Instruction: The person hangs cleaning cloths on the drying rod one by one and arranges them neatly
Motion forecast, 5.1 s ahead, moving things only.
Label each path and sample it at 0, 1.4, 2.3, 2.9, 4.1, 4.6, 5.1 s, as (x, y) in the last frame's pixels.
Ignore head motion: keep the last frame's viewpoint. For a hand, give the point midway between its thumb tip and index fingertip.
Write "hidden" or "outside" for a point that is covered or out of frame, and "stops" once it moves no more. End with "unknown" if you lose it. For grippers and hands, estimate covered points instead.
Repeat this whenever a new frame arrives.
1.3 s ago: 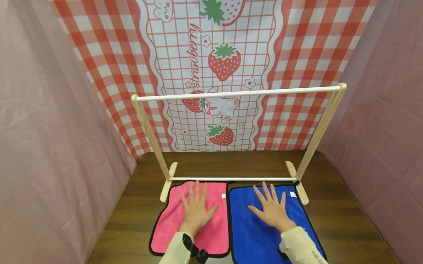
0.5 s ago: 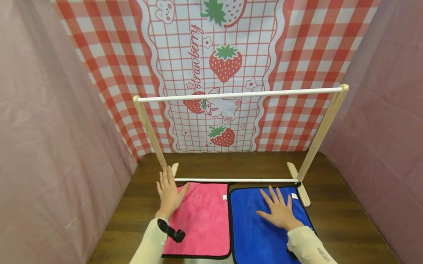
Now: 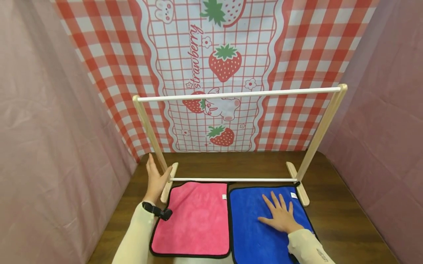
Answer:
blue cleaning cloth: (270, 229) (270, 229) (271, 227) (271, 219) (271, 219) (270, 212) (271, 199)
left hand: (165, 160) (157, 141) stops
right hand: (263, 206) (264, 209) (265, 207) (267, 203) (273, 199) (274, 192) (274, 182)

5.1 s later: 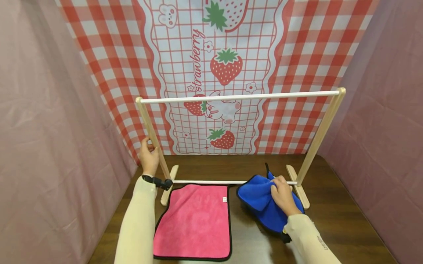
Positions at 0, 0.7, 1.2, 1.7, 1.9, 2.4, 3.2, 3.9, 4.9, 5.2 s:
blue cleaning cloth: (272, 201) (272, 185) (274, 173) (275, 161) (276, 154) (278, 140) (284, 121) (290, 96) (296, 103) (299, 107)
right hand: (274, 184) (277, 170) (278, 159) (280, 148) (282, 141) (284, 126) (295, 101) (303, 73) (298, 83) (295, 84)

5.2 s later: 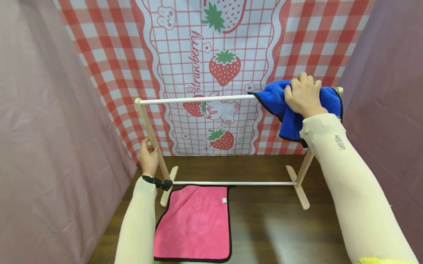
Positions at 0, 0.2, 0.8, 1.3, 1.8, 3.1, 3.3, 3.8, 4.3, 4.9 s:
blue cleaning cloth: (297, 106) (297, 108) (298, 109) (297, 109) (297, 110) (301, 112) (301, 113) (302, 114) (300, 114) (292, 115)
left hand: (158, 143) (159, 143) (158, 143) (173, 135) (223, 121) (277, 116) (277, 116) (271, 111) (257, 103) (239, 97)
right hand: (293, 84) (291, 85) (290, 85) (292, 81) (308, 75) (339, 105) (337, 103) (344, 101) stops

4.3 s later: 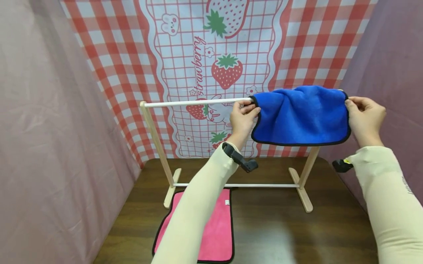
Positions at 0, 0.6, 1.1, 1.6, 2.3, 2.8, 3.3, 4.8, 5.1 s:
blue cleaning cloth: (301, 116) (293, 117) (286, 118) stops
left hand: (259, 106) (240, 100) (233, 104) (236, 109) (239, 114) (238, 133) (230, 152) (165, 169) (159, 157)
right hand: (347, 98) (345, 100) (340, 105) unknown

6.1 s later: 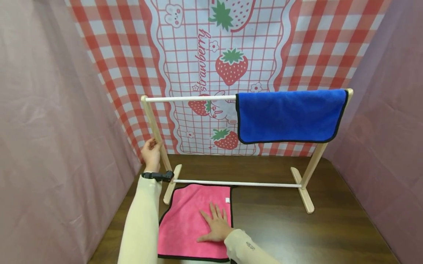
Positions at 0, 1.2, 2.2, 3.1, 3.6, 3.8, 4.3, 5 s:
pink cleaning cloth: (198, 221) (199, 217) (204, 217) (205, 215) (209, 202) (208, 197) (208, 184) (208, 164)
right hand: (203, 223) (212, 221) (219, 219) (220, 211) (221, 199) (221, 194) (223, 181) (224, 160)

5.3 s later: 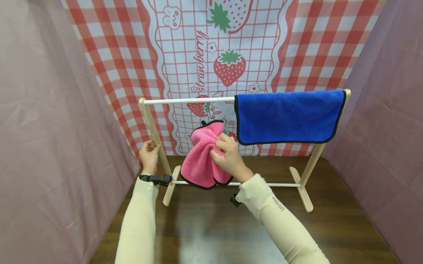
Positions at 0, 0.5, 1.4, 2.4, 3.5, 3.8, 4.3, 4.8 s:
pink cleaning cloth: (207, 155) (205, 139) (204, 103) (204, 99) (205, 107) (206, 107) (206, 108) (203, 110)
left hand: (163, 143) (163, 142) (163, 143) (162, 144) (163, 138) (172, 126) (180, 117) (176, 114)
right hand: (222, 150) (221, 134) (223, 97) (217, 93) (218, 100) stops

